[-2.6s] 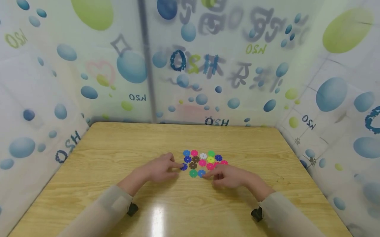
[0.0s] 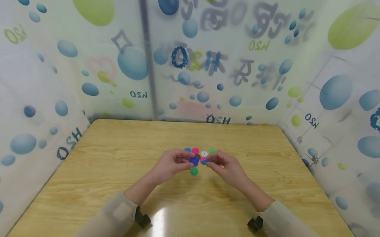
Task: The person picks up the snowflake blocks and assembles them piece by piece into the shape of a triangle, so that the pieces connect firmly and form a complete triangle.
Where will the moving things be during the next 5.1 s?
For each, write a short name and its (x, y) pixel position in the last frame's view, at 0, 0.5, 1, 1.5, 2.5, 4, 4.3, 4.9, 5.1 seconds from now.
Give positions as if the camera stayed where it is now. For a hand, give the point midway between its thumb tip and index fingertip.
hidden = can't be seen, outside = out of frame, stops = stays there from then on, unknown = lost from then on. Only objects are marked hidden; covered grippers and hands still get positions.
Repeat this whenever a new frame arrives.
left hand: (191, 162) (193, 162) (194, 162) (195, 162) (198, 166) (195, 164) stops
right hand: (203, 163) (202, 163) (202, 163) (203, 163) (201, 165) (222, 161) (222, 161) stops

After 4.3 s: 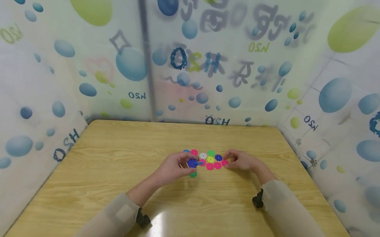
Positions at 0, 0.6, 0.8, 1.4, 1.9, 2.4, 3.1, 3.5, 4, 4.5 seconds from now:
pink snowflake block: (224, 163) (227, 163) (227, 164) (228, 166) (214, 162) (208, 163) (206, 164) stops
right hand: (221, 163) (224, 163) (224, 164) (224, 165) (211, 161) (206, 161) (204, 161) stops

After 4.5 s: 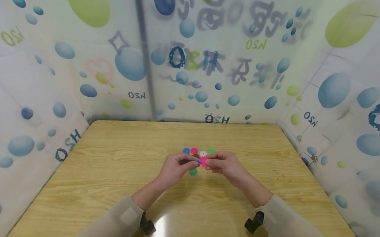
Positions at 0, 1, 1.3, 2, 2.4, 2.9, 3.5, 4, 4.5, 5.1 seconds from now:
light blue snowflake block: (198, 162) (196, 162) (197, 162) (193, 164) stops
pink snowflake block: (217, 164) (217, 164) (217, 164) (217, 164) (217, 164) (216, 163) (216, 163) (218, 165) (220, 166) (210, 162)
right hand: (202, 160) (200, 161) (201, 163) (207, 161) (216, 159) (214, 162) (214, 163) (216, 165) (217, 164) (208, 163)

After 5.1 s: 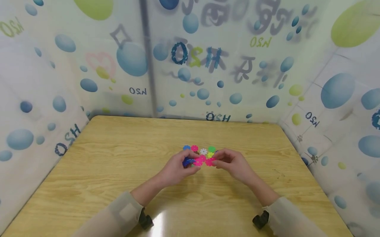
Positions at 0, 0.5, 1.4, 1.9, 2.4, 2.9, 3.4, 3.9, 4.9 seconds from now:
dark blue snowflake block: (218, 153) (218, 153) (218, 153) (218, 153) (218, 153) (219, 154) (218, 153) (220, 153) (215, 160)
right hand: (209, 161) (204, 162) (204, 162) (206, 161) (218, 153) (216, 153) (215, 154) (217, 154) (213, 159)

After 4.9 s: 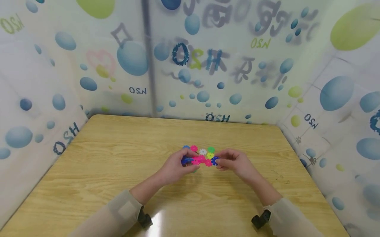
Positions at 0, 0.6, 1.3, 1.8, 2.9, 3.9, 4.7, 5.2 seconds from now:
dark blue snowflake block: (185, 161) (185, 161) (185, 160) (185, 160) (185, 161) (186, 161) (188, 153) (193, 150)
pink snowflake block: (203, 161) (204, 162) (203, 161) (203, 161) (203, 163) (204, 163) (204, 165) (201, 171)
dark blue snowflake block: (215, 161) (211, 163) (210, 162) (210, 161) (210, 163) (211, 163) (209, 170) (202, 177)
left hand: (195, 162) (196, 163) (195, 163) (195, 162) (196, 164) (197, 163) (192, 154) (194, 152)
right hand: (213, 159) (208, 160) (207, 161) (208, 160) (207, 162) (208, 163) (206, 168) (200, 175)

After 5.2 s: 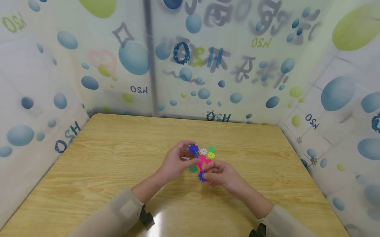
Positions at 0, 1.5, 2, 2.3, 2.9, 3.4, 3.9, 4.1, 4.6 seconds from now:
dark blue snowflake block: (194, 149) (195, 155) (196, 157) (197, 158) (198, 159) stops
light blue snowflake block: (197, 155) (196, 163) (197, 165) (198, 165) stops
pink snowflake block: (200, 163) (198, 170) (198, 172) (198, 173) stops
pink snowflake block: (201, 170) (197, 177) (197, 180) (198, 180) stops
dark blue snowflake block: (203, 176) (197, 185) (196, 187) (197, 187) (199, 189) stops
left hand: (194, 151) (195, 159) (197, 160) stops
right hand: (200, 174) (205, 162) (210, 163) (209, 160) (206, 159) (205, 160) stops

